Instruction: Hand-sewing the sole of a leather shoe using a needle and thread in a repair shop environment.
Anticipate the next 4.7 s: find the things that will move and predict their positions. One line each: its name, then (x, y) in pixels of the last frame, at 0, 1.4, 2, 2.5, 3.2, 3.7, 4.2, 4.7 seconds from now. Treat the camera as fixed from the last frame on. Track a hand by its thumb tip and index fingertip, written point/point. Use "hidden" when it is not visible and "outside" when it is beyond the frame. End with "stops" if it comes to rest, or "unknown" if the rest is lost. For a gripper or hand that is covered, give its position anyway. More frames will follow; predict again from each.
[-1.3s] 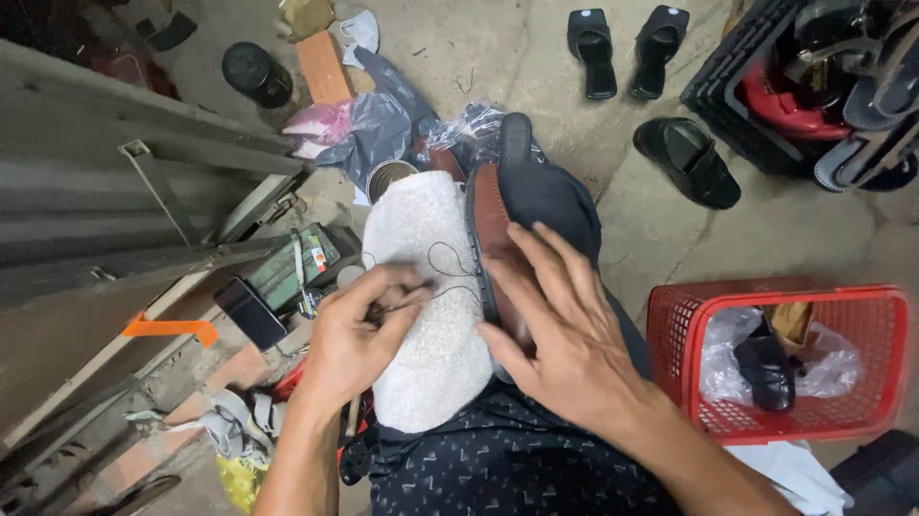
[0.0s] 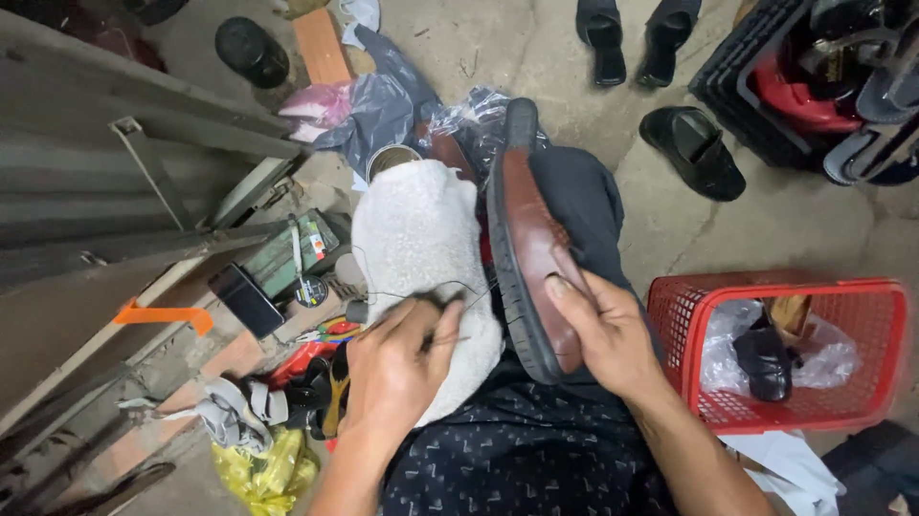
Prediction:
black sewing thread: (438, 291) (446, 290) (453, 291) (456, 254) (447, 283) (438, 281) (471, 274) (401, 304)
sewing awl with thin needle: (431, 340) (378, 319) (392, 306) (427, 306) (312, 355) (244, 384) (444, 314) (371, 309)
left hand: (456, 312)/(434, 340) (422, 302)/(428, 291) (420, 294)/(425, 268) (411, 268)/(445, 235) (297, 361)/(304, 370) (275, 355)/(281, 373) (475, 295)/(466, 242) (501, 288)/(516, 274)
right hand: (555, 290)/(550, 256) (566, 275)/(568, 252) (499, 294)/(501, 302) (596, 44)/outside (581, 294)/(564, 269) (591, 300)/(605, 319) (778, 290)/(745, 357) (667, 245)/(663, 265)

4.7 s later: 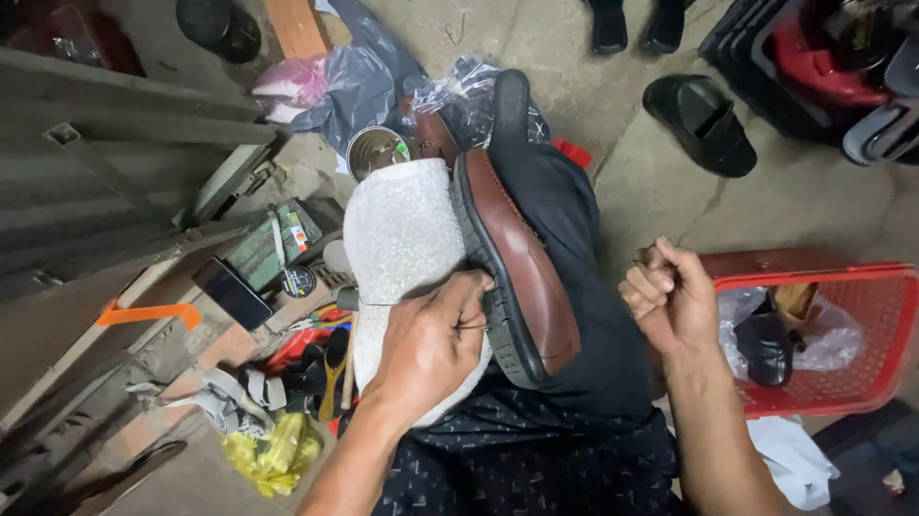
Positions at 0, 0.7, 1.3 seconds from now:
brown leather shoe: (517, 267) (532, 266) (554, 293)
black sewing thread: (382, 304) (427, 272) hidden
sewing awl with thin needle: (342, 321) (280, 306) hidden
left hand: (476, 303)/(493, 288) (296, 298)/(285, 282) (307, 233)/(290, 249)
right hand: (664, 243)/(658, 266) (696, 273)/(726, 246) (571, 346)/(621, 249)

